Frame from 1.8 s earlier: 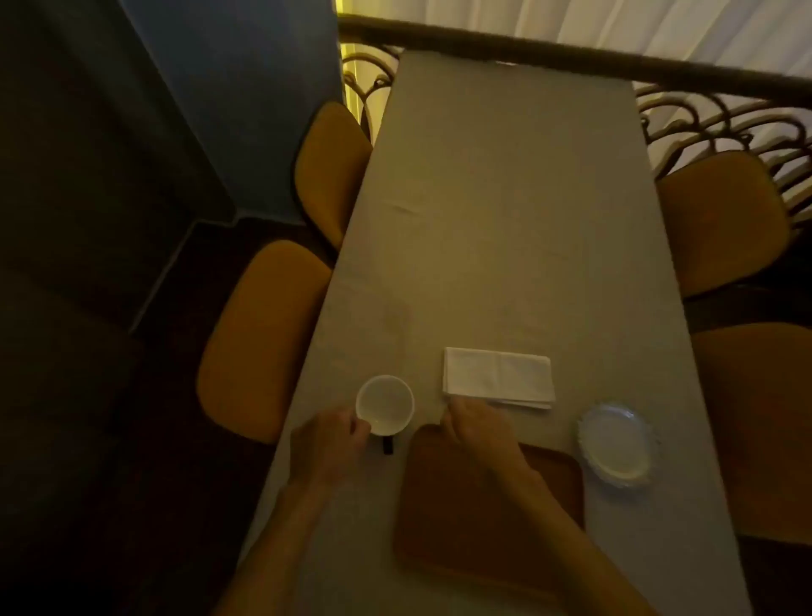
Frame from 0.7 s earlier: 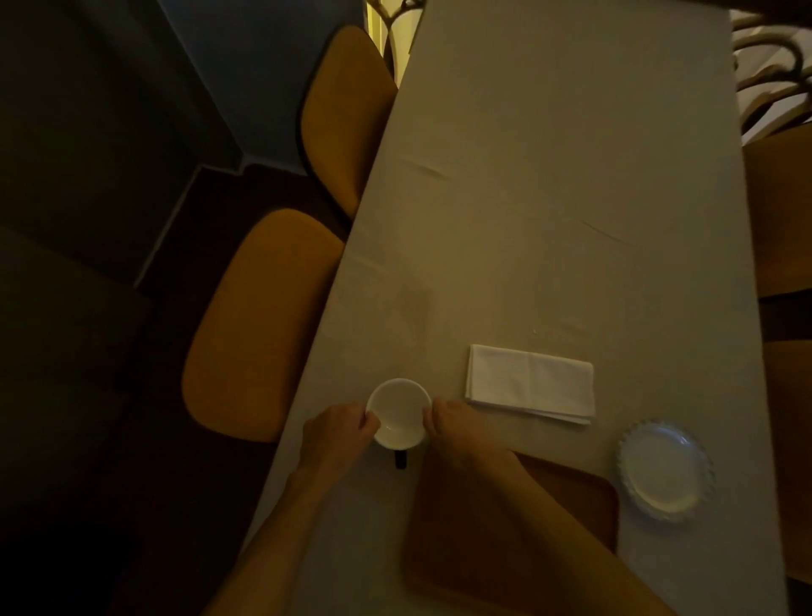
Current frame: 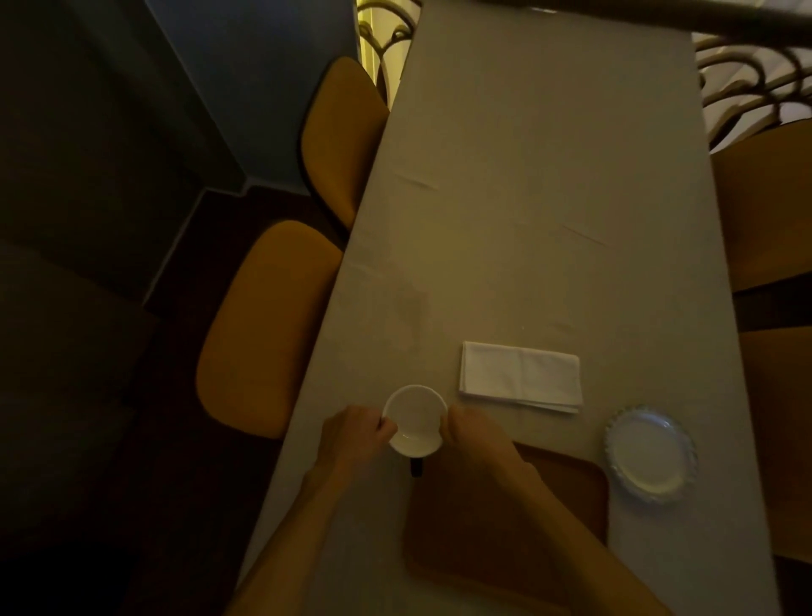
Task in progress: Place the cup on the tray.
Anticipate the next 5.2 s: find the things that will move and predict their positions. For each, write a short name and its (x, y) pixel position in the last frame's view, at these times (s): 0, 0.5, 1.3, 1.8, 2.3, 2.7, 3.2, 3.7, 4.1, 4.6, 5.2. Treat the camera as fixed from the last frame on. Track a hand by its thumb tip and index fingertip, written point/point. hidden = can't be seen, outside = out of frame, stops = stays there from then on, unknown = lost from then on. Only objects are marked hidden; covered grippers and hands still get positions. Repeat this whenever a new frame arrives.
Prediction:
white cup with dark handle: (415, 420) (445, 450) stops
left hand: (384, 421)/(372, 441) (416, 446)/(407, 468) (428, 439)/(410, 458) (447, 420)/(438, 421) (424, 446)/(414, 449) (432, 436)/(416, 446) (424, 441)/(415, 456) (426, 443)/(417, 457) (418, 441)/(409, 459) (431, 494)/(420, 508) (468, 605)/outside
right hand: (445, 433)/(445, 429) (479, 476)/(478, 466) (475, 467)/(479, 481) (468, 479)/(465, 508) (481, 463)/(482, 480) (492, 479)/(488, 499) (498, 469)/(497, 478) (500, 467)/(499, 474) (507, 460)/(505, 473) (550, 486)/(559, 512) (560, 608)/(567, 612)

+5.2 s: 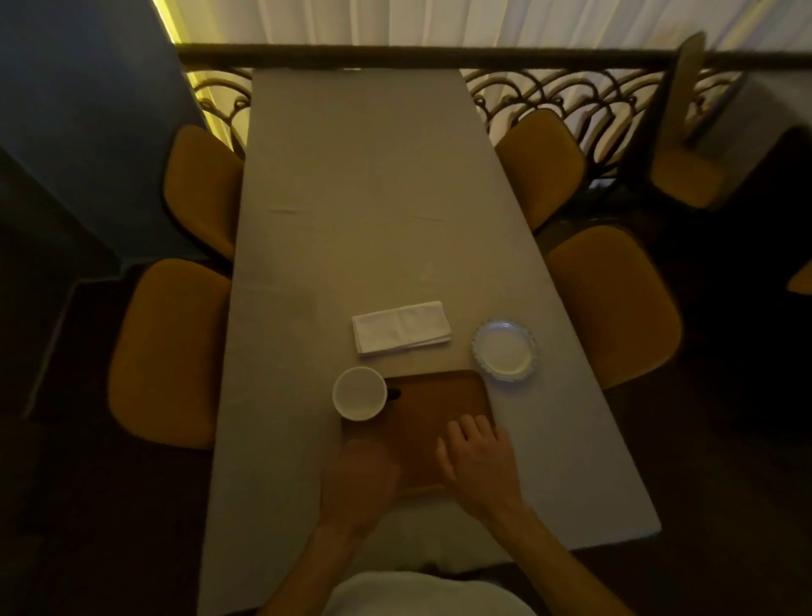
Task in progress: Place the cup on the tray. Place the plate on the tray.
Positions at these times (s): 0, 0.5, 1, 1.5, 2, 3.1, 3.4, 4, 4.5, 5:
white plate with patterned rim: (505, 351) (505, 351) (505, 351) (505, 351) (505, 351) (507, 351) (506, 346) (497, 347) (469, 389) (457, 404)
left hand: (384, 469)/(379, 481) (427, 454)/(423, 464) (473, 407)/(471, 416) (486, 350)/(479, 360) (476, 342)/(469, 350) (479, 345)/(478, 354) (476, 343)/(476, 351) (461, 343)/(467, 355) (431, 389)/(435, 403) (420, 405)/(423, 417)
right hand: (444, 441)/(453, 446) (498, 447)/(507, 454) (551, 410)/(561, 419) (562, 347)/(567, 356) (549, 346)/(548, 360) (539, 362)/(538, 362) (536, 355)/(536, 361) (534, 346)/(534, 358) (504, 385)/(507, 398) (493, 404)/(489, 401)

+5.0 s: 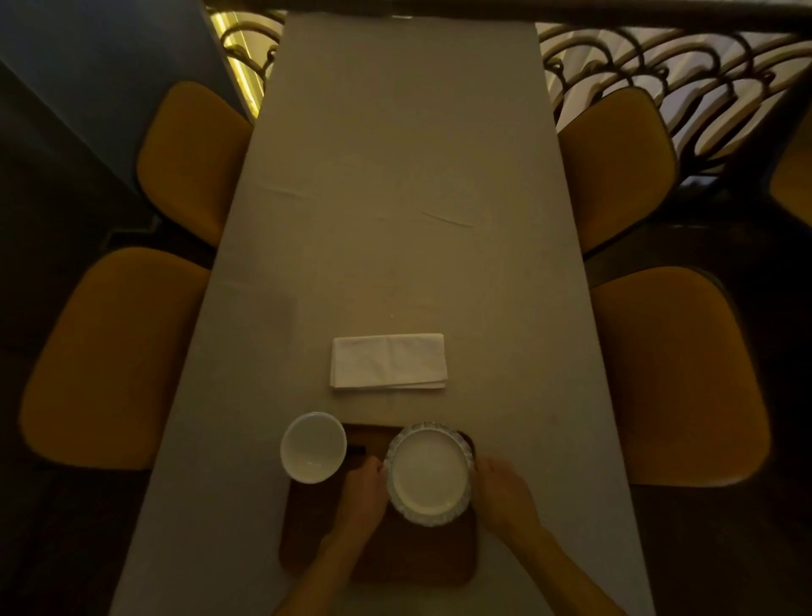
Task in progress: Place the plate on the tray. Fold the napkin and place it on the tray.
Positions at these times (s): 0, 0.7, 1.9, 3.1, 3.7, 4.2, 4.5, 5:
white cloth napkin: (388, 362) (388, 362) (388, 362) (388, 362) (389, 362) (399, 357) (380, 356) (367, 356)
left hand: (383, 469)/(383, 487) (394, 463)/(390, 482) (388, 469)/(386, 482) (348, 352)/(351, 357) (345, 379)/(344, 346) (360, 379)/(355, 343) (357, 379)/(355, 344) (338, 359)/(349, 348)
right hand: (475, 483)/(474, 474) (480, 482)/(483, 474) (483, 484)/(483, 480) (441, 362)/(446, 374) (432, 362)/(444, 373) (440, 353)/(447, 360) (399, 352)/(415, 350) (343, 366)/(355, 360)

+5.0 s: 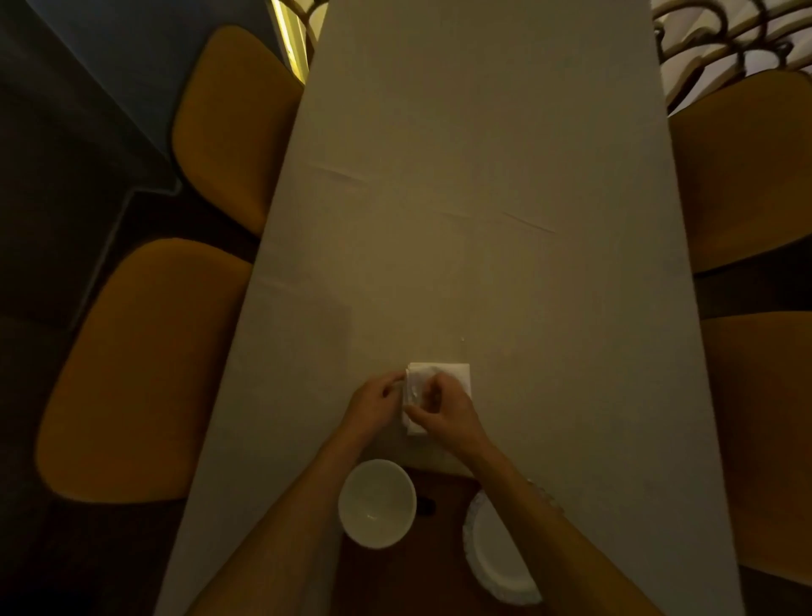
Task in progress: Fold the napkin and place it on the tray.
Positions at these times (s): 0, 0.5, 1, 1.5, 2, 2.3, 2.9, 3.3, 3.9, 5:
white cloth napkin: (438, 391) (438, 397) (437, 392) (438, 395) (437, 395) (438, 396) (448, 396) (465, 399) (477, 497) (424, 599)
left hand: (400, 390)/(411, 375) (419, 373)/(414, 372) (414, 360)/(405, 364) (429, 417)/(424, 366) (410, 387)/(396, 389) (416, 394)/(403, 408) (425, 396)/(425, 407) (437, 396)/(435, 409) (442, 483)/(438, 505) (399, 589)/(384, 598)
right hand: (411, 405)/(427, 400) (461, 372)/(457, 356) (467, 366)/(465, 360) (451, 413)/(458, 369) (468, 396)/(479, 399) (459, 393)/(472, 405) (473, 395)/(481, 412) (494, 397)/(503, 421) (516, 488)/(521, 522) (459, 607)/outside

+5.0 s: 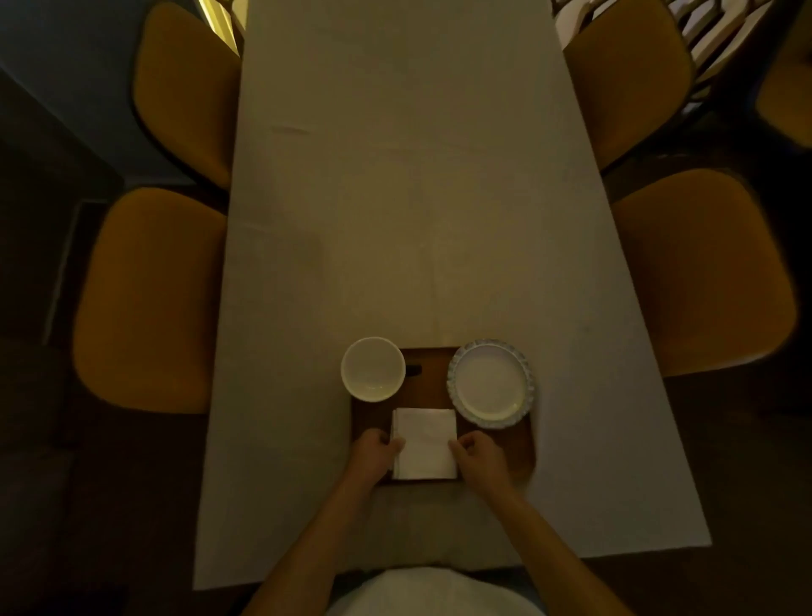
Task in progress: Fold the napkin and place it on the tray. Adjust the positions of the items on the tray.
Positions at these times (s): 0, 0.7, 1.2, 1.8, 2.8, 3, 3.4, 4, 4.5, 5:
left hand: (402, 439)/(392, 452) (402, 467)/(388, 472) (413, 458)/(409, 415) (409, 473)/(398, 415) (343, 375)/(340, 390) (347, 385)/(342, 401) (366, 398)/(378, 420) (339, 381)/(341, 405) (348, 389)/(350, 411) (337, 377)/(338, 395)
right hand: (452, 442)/(459, 452) (450, 459)/(460, 468) (437, 462)/(439, 419) (447, 478)/(453, 419) (403, 355)/(418, 364) (388, 352)/(405, 356) (383, 340)/(396, 337) (395, 371)/(405, 373) (392, 347)/(406, 350) (393, 375)/(404, 370)

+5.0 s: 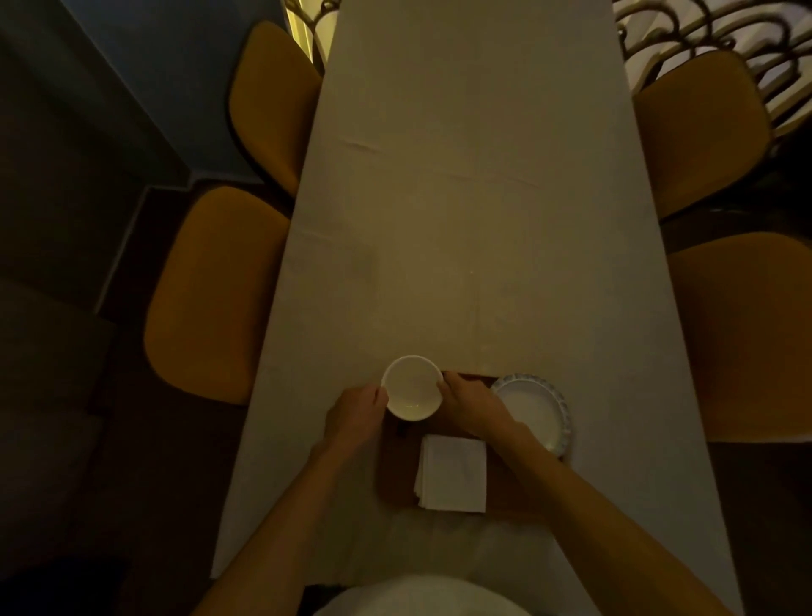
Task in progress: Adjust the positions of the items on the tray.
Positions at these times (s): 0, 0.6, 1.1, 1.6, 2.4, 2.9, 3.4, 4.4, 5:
left hand: (379, 388)/(377, 406) (381, 387)/(376, 398) (381, 378)/(377, 390) (379, 380)/(373, 397) (390, 381)/(383, 395) (490, 422)/(481, 432) (481, 420)/(478, 421) (488, 406)/(478, 417) (494, 396)/(492, 409)
right hand: (432, 395)/(442, 391) (438, 389)/(444, 408) (429, 412)/(445, 405) (431, 390)/(447, 401) (468, 395)/(476, 409) (546, 421)/(556, 438) (571, 407)/(581, 421) (570, 416)/(579, 421) (580, 422)/(580, 440)

